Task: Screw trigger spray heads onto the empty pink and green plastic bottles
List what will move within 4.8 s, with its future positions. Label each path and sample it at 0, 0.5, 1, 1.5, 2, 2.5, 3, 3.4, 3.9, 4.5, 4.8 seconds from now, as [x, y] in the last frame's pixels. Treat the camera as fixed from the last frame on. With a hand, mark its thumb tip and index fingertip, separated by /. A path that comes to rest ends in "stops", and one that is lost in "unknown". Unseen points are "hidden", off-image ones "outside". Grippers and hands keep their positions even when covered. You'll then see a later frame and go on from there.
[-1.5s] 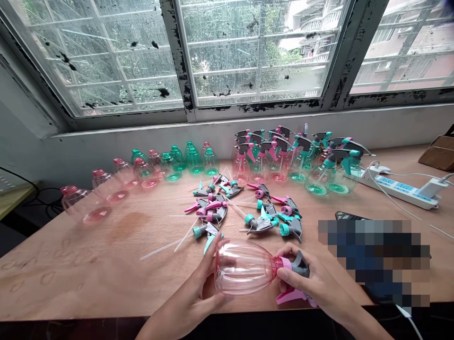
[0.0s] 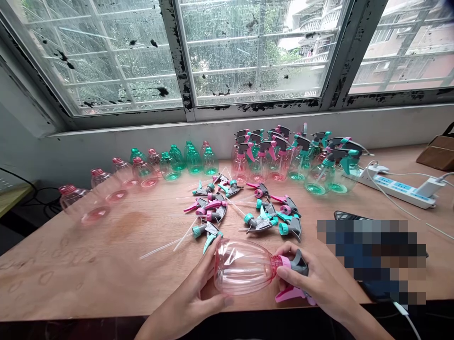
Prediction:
left hand: [229, 297]/[220, 238] [228, 293]/[220, 238] [228, 295]/[218, 235] [228, 295]/[216, 235] [223, 288]/[215, 235] [227, 296]/[217, 237] [228, 296]/[218, 236] [229, 299]/[214, 235] [229, 298]/[213, 234] [230, 293]/[217, 233] [230, 293]/[218, 236]

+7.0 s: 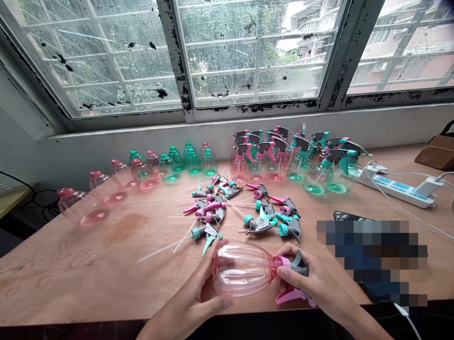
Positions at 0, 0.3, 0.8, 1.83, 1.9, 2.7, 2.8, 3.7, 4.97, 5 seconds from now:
left hand: [229, 298]/[219, 239] [228, 299]/[212, 235] [226, 294]/[213, 236] [228, 298]/[217, 237] [228, 301]/[218, 237] [230, 302]/[218, 238] [226, 291]/[220, 241] [221, 291]/[214, 238] [225, 299]/[216, 241] [226, 303]/[216, 241]

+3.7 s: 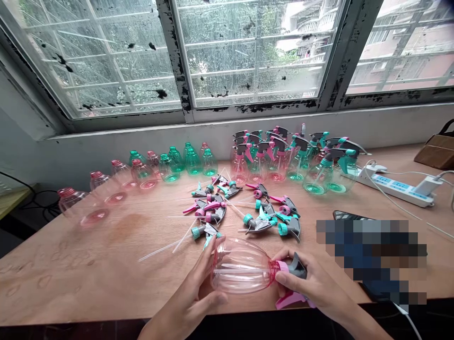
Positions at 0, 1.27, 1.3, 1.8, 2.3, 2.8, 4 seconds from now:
pink translucent bottle: [240, 265] [244, 272] [244, 273] [243, 274] [243, 272] [242, 272] [251, 291]
pink and grey spray head: [295, 275] [298, 275] [298, 275] [297, 275] [296, 274] [296, 275] [315, 278]
left hand: [221, 290]/[214, 238] [224, 298]/[216, 241] [226, 302]/[216, 241] [226, 304]/[214, 239] [226, 310]/[213, 238] [227, 308]/[214, 238] [239, 326]/[223, 263]
right hand: [274, 274]/[277, 272] [274, 270]/[278, 274] [275, 271]/[278, 273] [275, 272]/[280, 273] [275, 273]/[279, 272] [274, 272]/[278, 272] [311, 301]/[298, 270]

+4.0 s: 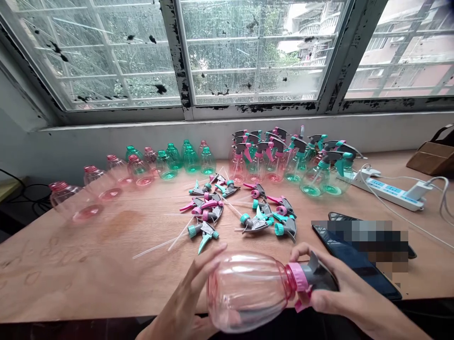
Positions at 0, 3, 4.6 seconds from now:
pink translucent bottle: [248, 290] hidden [291, 181]
pink and grey spray head: [314, 278] [302, 158] [302, 158]
pink translucent bottle: [77, 202] [146, 201] [225, 260]
left hand: [236, 324]/[221, 262] [168, 211]/[139, 189] [239, 283]/[229, 237]
right hand: [308, 301]/[295, 270] [243, 199]/[237, 191] [339, 225]/[326, 201]

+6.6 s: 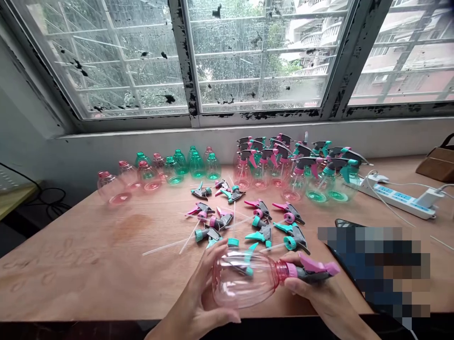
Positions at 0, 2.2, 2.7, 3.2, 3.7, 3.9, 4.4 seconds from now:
pink and grey spray head: [309, 270] [307, 262] stops
left hand: [238, 312]/[228, 246] [234, 314]/[224, 239] [233, 313]/[223, 242] [231, 312]/[224, 244] [231, 312]/[224, 246] [232, 313]/[224, 245] [229, 304]/[223, 243]

